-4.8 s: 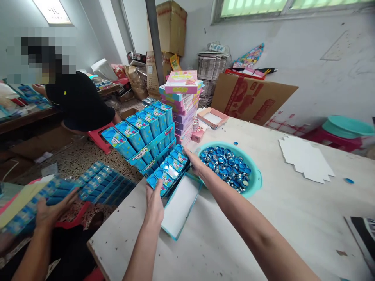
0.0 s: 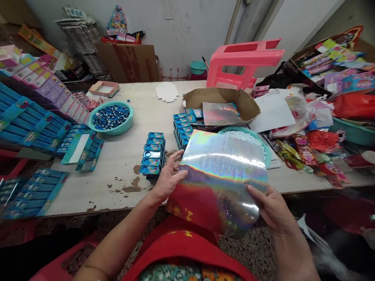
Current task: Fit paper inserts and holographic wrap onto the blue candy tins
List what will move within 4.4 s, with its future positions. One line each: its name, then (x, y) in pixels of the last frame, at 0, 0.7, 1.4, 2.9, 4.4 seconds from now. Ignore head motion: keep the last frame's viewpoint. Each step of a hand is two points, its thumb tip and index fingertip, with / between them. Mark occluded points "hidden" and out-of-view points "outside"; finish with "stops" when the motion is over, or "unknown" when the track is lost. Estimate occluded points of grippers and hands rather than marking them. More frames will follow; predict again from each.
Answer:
holographic sticker sheet: (218, 181) (156, 193) (164, 211) (153, 195) (152, 192)
left hand: (187, 172)/(182, 151) (144, 214)/(155, 211) (138, 198)/(140, 199) (153, 166)/(149, 163) (170, 182)/(168, 187)

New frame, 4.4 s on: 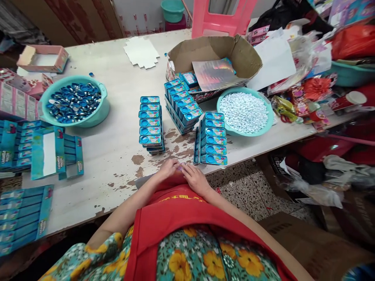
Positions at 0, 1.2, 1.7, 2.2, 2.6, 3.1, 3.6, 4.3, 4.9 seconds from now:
holographic sticker sheet: (164, 180) (144, 209) (159, 204) (166, 195) (168, 181) (169, 179) (166, 182) (164, 180) (189, 181)
left hand: (180, 165)/(179, 169) (133, 217)/(140, 213) (152, 198)/(151, 200) (147, 195)/(150, 195) (174, 171)/(174, 168) (174, 173)/(172, 175) (174, 172)/(174, 173) (174, 166)/(174, 169) (209, 158)/(208, 158)
right hand: (187, 176)/(181, 172) (150, 198)/(149, 197) unknown

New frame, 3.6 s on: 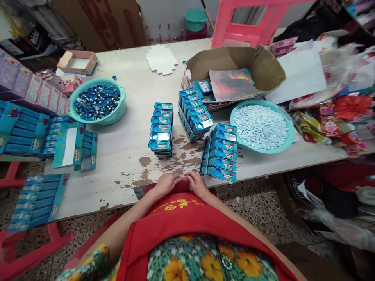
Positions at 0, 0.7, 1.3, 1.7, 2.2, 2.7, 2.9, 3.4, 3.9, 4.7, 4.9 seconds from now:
holographic sticker sheet: (170, 188) (168, 185) (193, 192) (193, 192) (180, 188) (169, 184) (172, 184) (186, 181) (186, 181) (168, 184) (168, 184)
small holographic sticker: hidden hidden hidden hidden hidden hidden hidden (217, 165) (224, 162) stops
left hand: (179, 179)/(178, 180) (180, 173)/(179, 176) (217, 172)/(216, 171) (212, 169)/(213, 167) (177, 181)/(176, 182) (177, 175)/(176, 179) (181, 169)/(180, 170) (221, 161)/(219, 160) (207, 159)/(205, 158) (173, 176)/(171, 181) (173, 175)/(172, 179)
right hand: (188, 176)/(185, 175) (190, 186)/(187, 184) (229, 176)/(228, 176) (230, 171)/(239, 172) (196, 189)/(192, 182) (186, 184)/(181, 182) (189, 179)/(187, 180) (234, 164)/(233, 163) (242, 161)/(244, 162) (182, 186)/(176, 178) (182, 185)/(178, 182)

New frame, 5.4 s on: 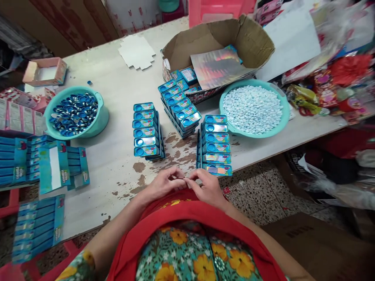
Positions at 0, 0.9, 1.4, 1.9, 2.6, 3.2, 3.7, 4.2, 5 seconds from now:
holographic sticker sheet: (170, 196) (170, 196) (170, 196) (170, 196) (170, 196) (170, 196) (170, 196) (161, 194) (178, 193)
small holographic sticker: (185, 180) (214, 146) (216, 145) (212, 146) (218, 146) (222, 150) stops
left hand: (182, 178)/(183, 176) (219, 145)/(215, 146) (219, 143)/(214, 144) (214, 146)/(210, 145) (202, 145)/(201, 143) unknown
right hand: (188, 179)/(190, 182) (222, 145)/(220, 140) (229, 139)/(220, 145) (221, 145)/(219, 150) (227, 144)/(238, 138) (234, 141)/(214, 141) (236, 149)/(242, 137) (169, 185)/(162, 179) (196, 172)/(194, 175)

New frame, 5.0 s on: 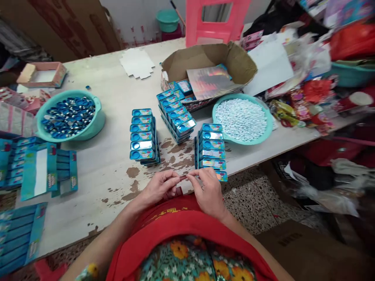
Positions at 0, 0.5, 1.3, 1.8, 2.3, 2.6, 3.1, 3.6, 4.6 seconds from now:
holographic sticker sheet: (173, 195) (173, 195) (155, 197) (152, 195) (169, 192) (169, 192) (169, 192) (155, 196) (165, 192)
small holographic sticker: (183, 177) (208, 142) (215, 145) stops
small holographic sticker: hidden hidden hidden hidden (180, 170) (208, 136) (213, 134) stops
left hand: (181, 178)/(181, 182) (204, 142)/(205, 140) (155, 193)/(153, 199) (154, 185)/(154, 190) (177, 171)/(177, 179) (201, 135)/(203, 134) (201, 140)/(201, 140) (148, 194)/(148, 197) (175, 170)/(172, 179)
right hand: (191, 173)/(189, 176) (217, 140)/(221, 140) (164, 188)/(159, 185) (161, 193)/(160, 192) (185, 166)/(186, 169) (215, 134)/(216, 136) (221, 130)/(226, 128) (163, 180)/(159, 178) (181, 164)/(181, 167)

